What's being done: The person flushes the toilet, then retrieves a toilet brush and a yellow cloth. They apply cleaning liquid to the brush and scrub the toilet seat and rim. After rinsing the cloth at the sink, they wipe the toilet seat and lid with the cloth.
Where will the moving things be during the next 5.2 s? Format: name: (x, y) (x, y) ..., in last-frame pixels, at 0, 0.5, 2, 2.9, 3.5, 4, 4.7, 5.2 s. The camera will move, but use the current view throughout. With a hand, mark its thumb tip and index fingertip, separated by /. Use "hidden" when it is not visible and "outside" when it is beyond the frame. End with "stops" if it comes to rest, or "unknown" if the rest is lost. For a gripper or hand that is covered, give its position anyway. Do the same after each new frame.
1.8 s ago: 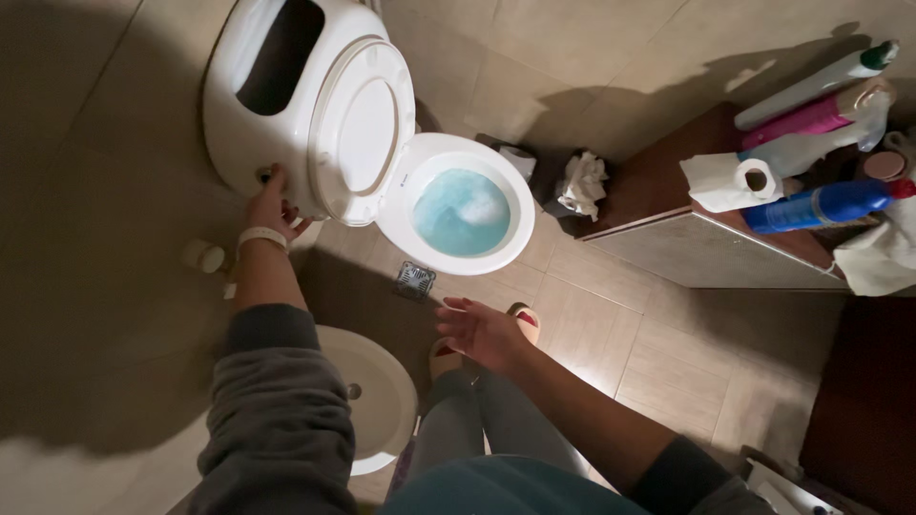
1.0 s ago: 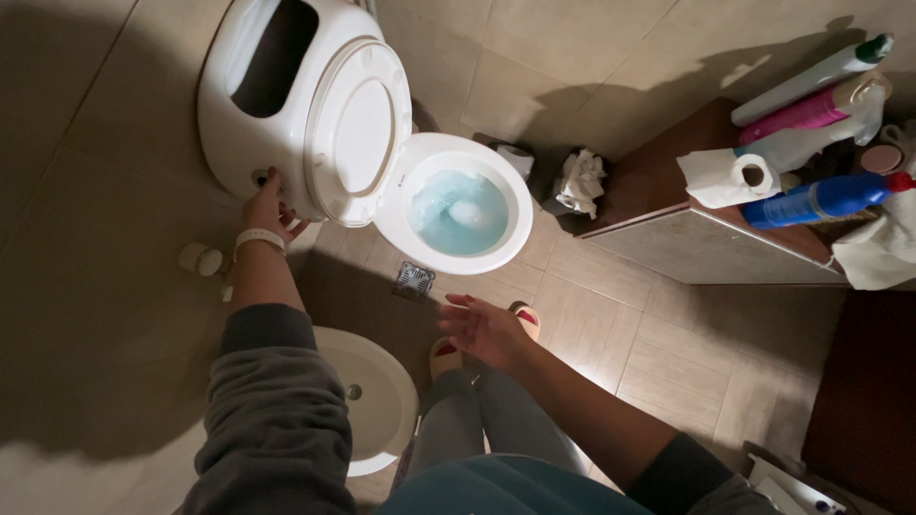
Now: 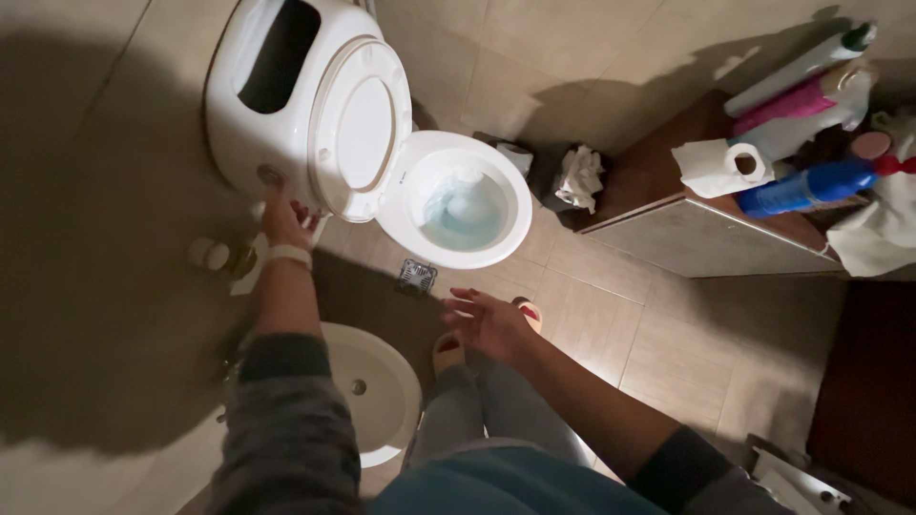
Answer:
left hand: (283, 181)/(291, 196) (422, 283)/(430, 294) outside outside outside outside outside outside
right hand: (474, 296)/(455, 294) (480, 301)/(461, 298) outside outside outside outside outside outside

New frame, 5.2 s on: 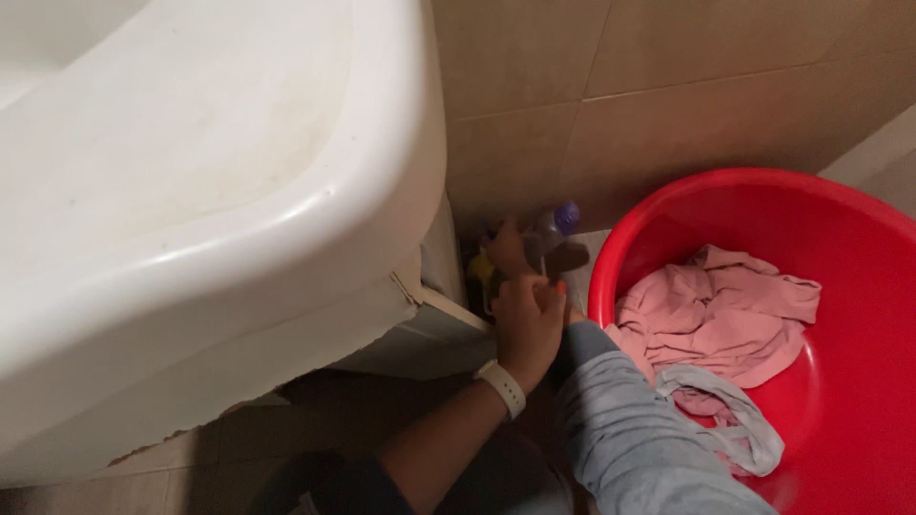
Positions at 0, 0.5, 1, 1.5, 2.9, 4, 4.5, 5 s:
blue toilet brush with white bristles: (488, 233) (538, 235) (550, 227) (512, 213) (624, 135) (725, 105) (870, 44) hidden
yellow cloth: (481, 269) (481, 269) (481, 269) (481, 269) (517, 204) (566, 209) (664, 156) hidden
left hand: (563, 287)/(542, 282) (578, 313)/(562, 308) (576, 316)/(559, 314) (560, 319)/(556, 314) (541, 354)/(546, 328) (576, 291)/(560, 264) (617, 271)/(564, 225) unknown
right hand: (480, 235)/(500, 219) (545, 215)/(550, 216) (586, 203)/(585, 205) (560, 261)/(547, 246) (546, 190)/(572, 194) (615, 152)/(639, 158) (712, 117)/(757, 136) unknown

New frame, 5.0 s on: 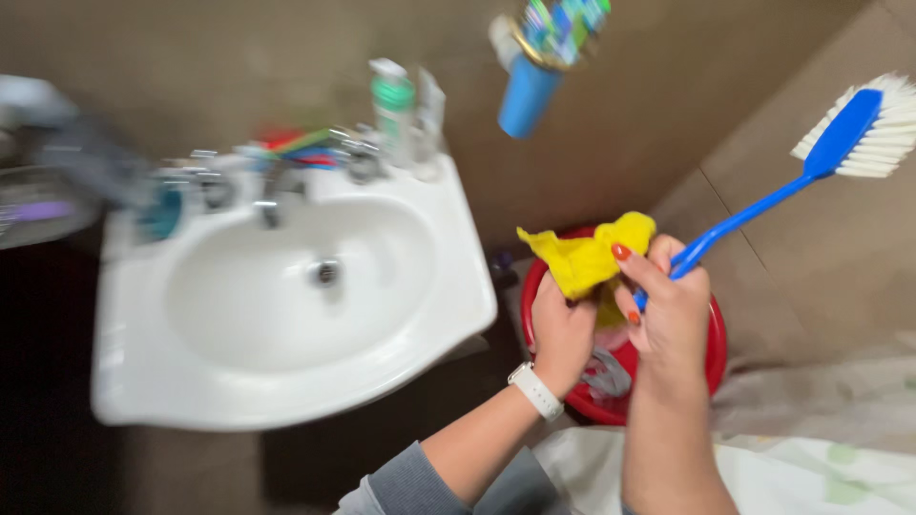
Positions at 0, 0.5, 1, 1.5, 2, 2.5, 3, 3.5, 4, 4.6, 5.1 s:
blue toilet brush with white bristles: (773, 197) outside hidden hidden hidden hidden hidden hidden hidden hidden hidden
yellow cloth: (590, 255) outside hidden outside hidden hidden hidden hidden hidden hidden hidden
left hand: (591, 291)/(595, 263) outside unknown
right hand: (623, 255)/(663, 278) outside/(176, 514) unknown

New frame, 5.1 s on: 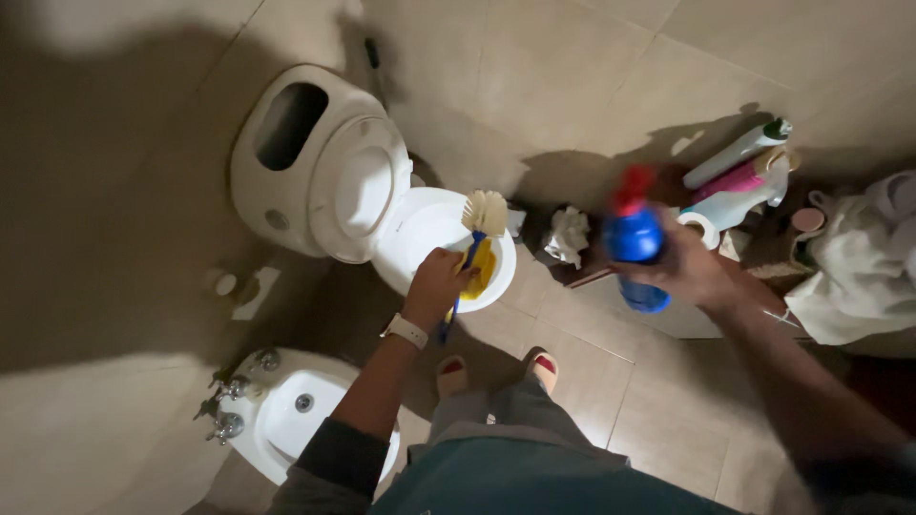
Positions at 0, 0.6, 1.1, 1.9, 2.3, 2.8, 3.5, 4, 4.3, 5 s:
blue toilet brush with white bristles: (469, 257) (456, 268) (464, 265) (458, 252) (464, 246) (470, 238) (498, 227) (541, 227) (552, 227) (516, 224)
yellow cloth: (479, 269) (461, 283) (467, 277) (474, 271) (482, 262) (478, 247) (513, 237) (556, 240) (566, 233) (531, 231)
blue cleaner bottle with red cap: (637, 246) (599, 200) (600, 175) (622, 116) (606, 124) (614, 131) (585, 189) (727, 277) (777, 260) (772, 239)
left hand: (474, 270)/(466, 264) (457, 284)/(448, 271) (464, 280)/(455, 265) (464, 265)/(458, 261) (468, 255)/(465, 249) (472, 248)/(468, 235) (506, 232)/(490, 235) (551, 235)/(536, 236) (564, 231)/(550, 240) (526, 222)/(523, 231)
right hand: (614, 272)/(618, 216) (556, 237)/(521, 192) (545, 216)/(511, 176) (568, 170)/(523, 119) (554, 169)/(508, 129) (562, 187)/(512, 144) (559, 217)/(581, 150) (697, 270)/(746, 259) (756, 245)/(818, 248) (671, 267)/(652, 265)

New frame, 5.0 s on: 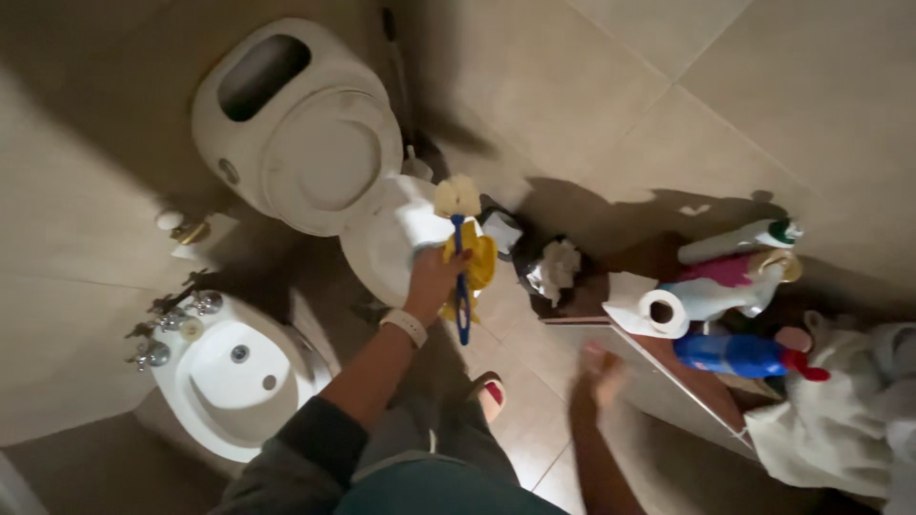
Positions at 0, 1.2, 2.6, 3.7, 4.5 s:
blue toilet brush with white bristles: (459, 250) (371, 181) (319, 191) (303, 229) (317, 224)
yellow cloth: (474, 263) (323, 200) (250, 263) (272, 249) (228, 245)
left hand: (469, 253)/(468, 261) (328, 205)/(309, 188) (270, 241)/(277, 218) (265, 238)/(278, 217) (278, 218)/(277, 204)
right hand: (623, 348)/(607, 337) (387, 214)/(387, 193) (341, 211)/(334, 192) (317, 259)/(314, 239) (344, 252)/(330, 235)

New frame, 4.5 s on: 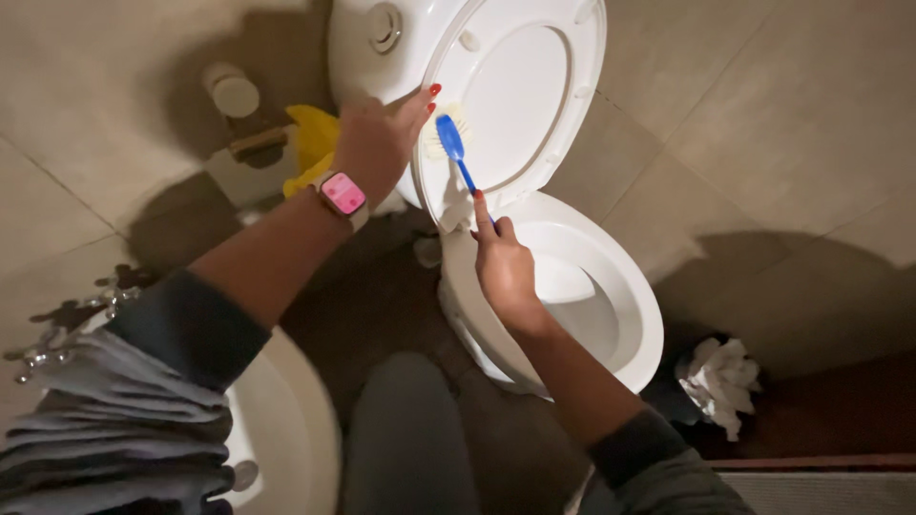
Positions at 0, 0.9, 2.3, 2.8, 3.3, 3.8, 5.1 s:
blue toilet brush with white bristles: (464, 170) (480, 224) (514, 212) (579, 112) (560, 65) (583, 60) (588, 74)
yellow cloth: (313, 146) (326, 156) (326, 172) (330, 173) (333, 174) (335, 177) (372, 204)
left hand: (421, 122)/(431, 96) (428, 124)/(426, 102) (404, 152)/(417, 105) (412, 140)/(417, 97) (412, 145)/(421, 112) (427, 138)/(428, 103) (442, 131)/(431, 108)
right hand: (484, 237)/(480, 193) (519, 267)/(496, 240) (558, 227)/(529, 213) (609, 171)/(600, 140) (584, 109)/(587, 79) (598, 106)/(602, 74) (587, 133)/(596, 106)

